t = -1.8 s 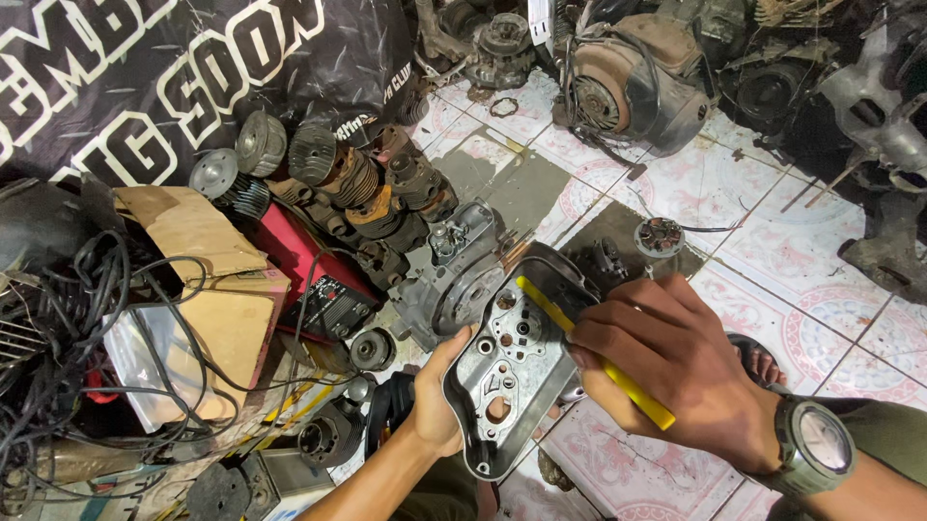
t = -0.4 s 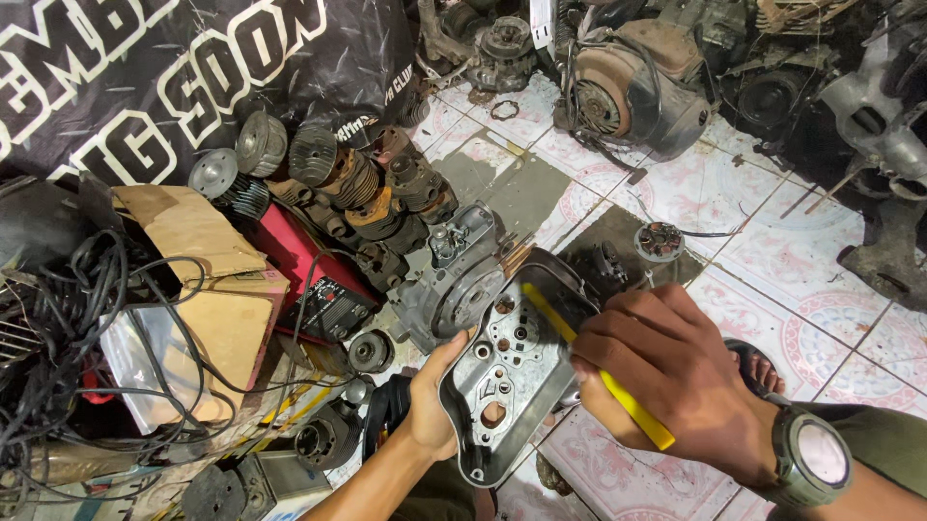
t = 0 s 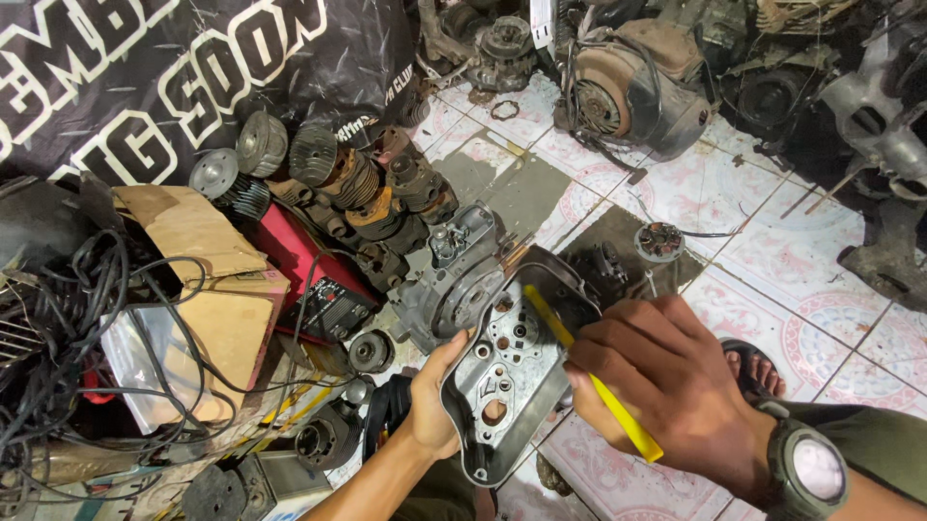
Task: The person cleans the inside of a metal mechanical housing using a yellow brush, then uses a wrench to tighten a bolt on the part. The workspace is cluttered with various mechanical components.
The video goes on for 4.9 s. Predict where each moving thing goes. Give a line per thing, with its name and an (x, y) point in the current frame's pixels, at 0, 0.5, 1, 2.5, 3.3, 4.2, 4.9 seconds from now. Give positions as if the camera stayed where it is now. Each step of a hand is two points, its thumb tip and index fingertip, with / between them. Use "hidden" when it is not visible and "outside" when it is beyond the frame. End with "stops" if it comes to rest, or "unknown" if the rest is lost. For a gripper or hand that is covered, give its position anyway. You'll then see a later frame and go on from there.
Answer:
yellow toothbrush: (591, 372) (587, 355) (590, 357) (576, 378) (573, 392) (571, 412) (570, 405)
left hand: (465, 340)/(504, 348) (462, 340)/(502, 349) (460, 338)/(506, 348) (451, 335)/(503, 331) (450, 332)/(496, 336) (444, 332)/(492, 334) (443, 336)/(490, 338)
right hand: (570, 376)/(580, 364) (567, 366)/(578, 349) (570, 365)/(580, 350) (552, 390)/(574, 377) (553, 403)/(563, 384) (551, 420)/(558, 406) (554, 415)/(566, 402)

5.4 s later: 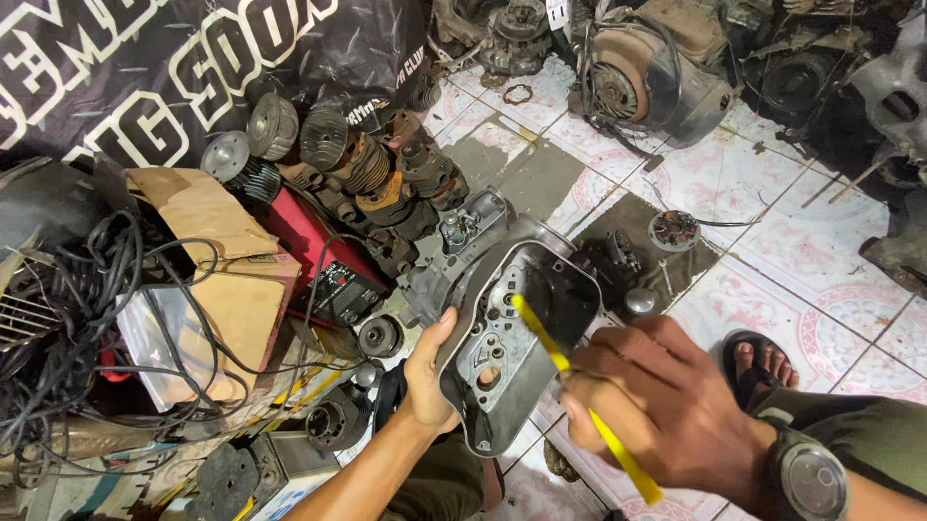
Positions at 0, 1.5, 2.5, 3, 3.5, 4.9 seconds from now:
yellow toothbrush: (582, 395) (594, 392) (591, 395) (594, 383) (618, 340) (602, 302)
left hand: (452, 319)/(497, 323) (455, 314)/(507, 307) (456, 310)/(505, 305) (456, 309)/(509, 306) (464, 313)/(507, 322) (459, 312)/(502, 321)
right hand: (565, 401)/(578, 393) (579, 394)/(582, 382) (571, 407)/(566, 385) (574, 395)/(569, 377) (616, 364)/(605, 335) (606, 322)/(639, 273)

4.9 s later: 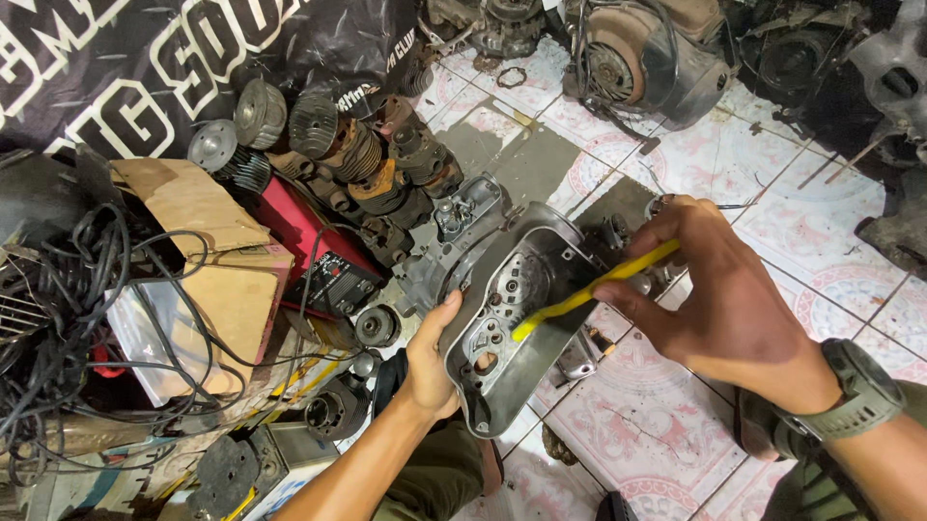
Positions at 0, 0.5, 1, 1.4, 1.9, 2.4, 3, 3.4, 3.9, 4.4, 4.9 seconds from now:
yellow toothbrush: (600, 287) (595, 288) (589, 287) (603, 287) (604, 288) (593, 310) (595, 305) (597, 301) (586, 307) (590, 313) (600, 296)
left hand: (456, 299)/(499, 308) (452, 304)/(499, 306) (440, 301)/(486, 305) (453, 303)/(483, 294) (458, 309)/(493, 287) (465, 310)/(509, 283) (469, 314)/(507, 279) (468, 314)/(507, 280) (466, 312)/(509, 274) (468, 309)/(507, 278) (464, 314)/(506, 284)
right hand: (604, 307)/(638, 256) (599, 306)/(637, 261) (595, 304)/(644, 261) (611, 306)/(656, 264) (608, 308)/(648, 257) (594, 333)/(624, 285) (598, 323)/(633, 277) (602, 316)/(638, 265) (592, 325)/(624, 282) (591, 333)/(623, 294) (607, 311)/(644, 262)

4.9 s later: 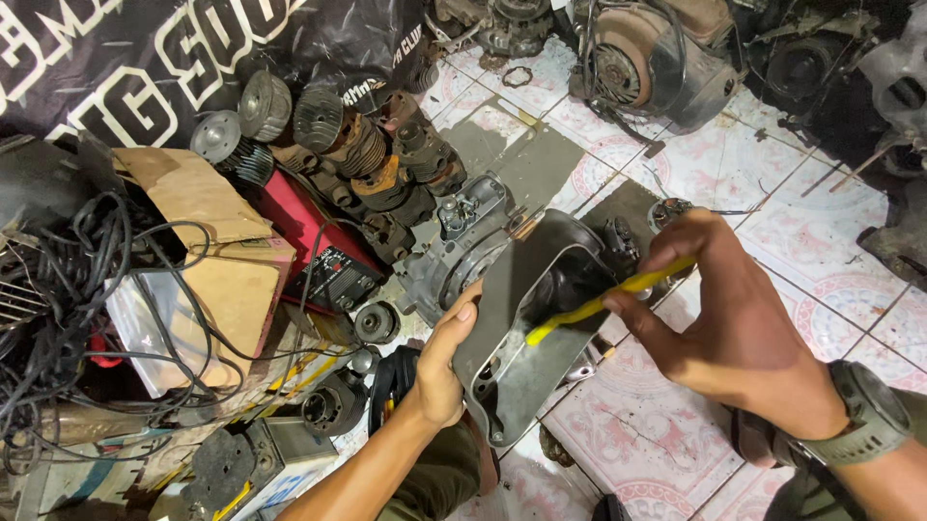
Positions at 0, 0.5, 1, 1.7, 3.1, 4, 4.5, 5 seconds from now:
gray metal housing: (529, 326) (537, 326) (535, 329) (513, 303) (515, 319) (518, 326) stops
yellow toothbrush: (610, 298) (619, 304) (619, 307) (628, 312) (577, 348) (573, 330) stops
left hand: (471, 313)/(514, 284) (477, 312)/(515, 281) (475, 316)/(516, 285) (459, 313)/(490, 310) (449, 280)/(526, 276) (457, 281)/(532, 280) stops
right hand: (616, 314)/(656, 265) (615, 324)/(652, 281) (615, 329)/(655, 290) (631, 347)/(672, 333) (593, 393)/(573, 369) (579, 373)/(562, 343) (595, 383)/(579, 355) (587, 373)/(574, 349)

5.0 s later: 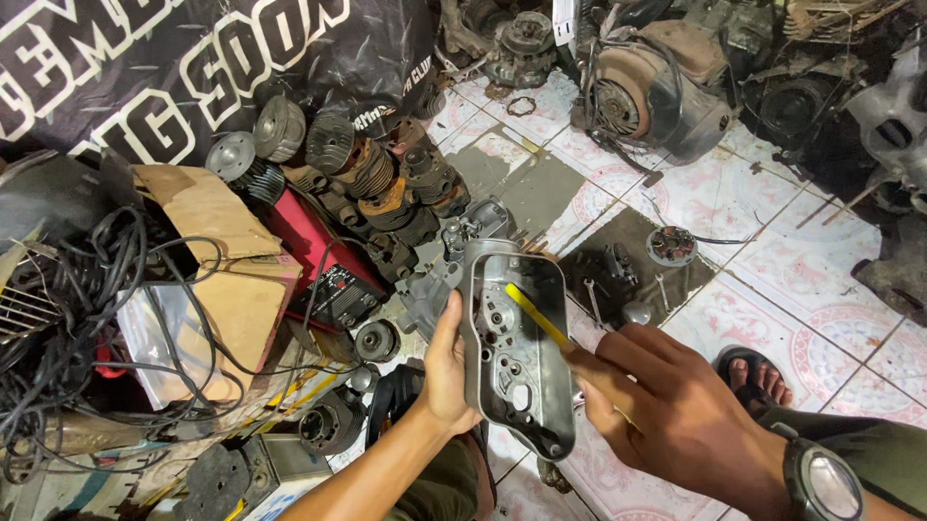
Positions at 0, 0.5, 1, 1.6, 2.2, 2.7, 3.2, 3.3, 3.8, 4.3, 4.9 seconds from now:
gray metal housing: (517, 349) (518, 351) (522, 350) (523, 346) (527, 354) (524, 352) (526, 360) (526, 359) (524, 382) (526, 397) (523, 388)
yellow toothbrush: (572, 355) (584, 363) (581, 355) (581, 351) (582, 355) (583, 352) (580, 353) (586, 355) (588, 364) (596, 371) (591, 371)
left hand: (458, 302)/(529, 307) (459, 304)/(531, 304) (462, 306)/(535, 310) (460, 307)/(522, 303) (464, 310)/(542, 322) (459, 308)/(533, 313) (464, 313)/(546, 324) (462, 311)/(538, 324) (470, 326)/(544, 346) (479, 334)/(550, 354) (475, 331)/(542, 347)
right hand: (584, 394)/(571, 371) (592, 399)/(573, 375) (590, 393)/(582, 366) (590, 400)/(578, 360) (588, 402)/(585, 377) (588, 388)/(579, 364) (585, 401)/(586, 374) (594, 391)/(579, 362) (600, 409)/(577, 374) (609, 407)/(591, 389) (600, 413)/(587, 390)

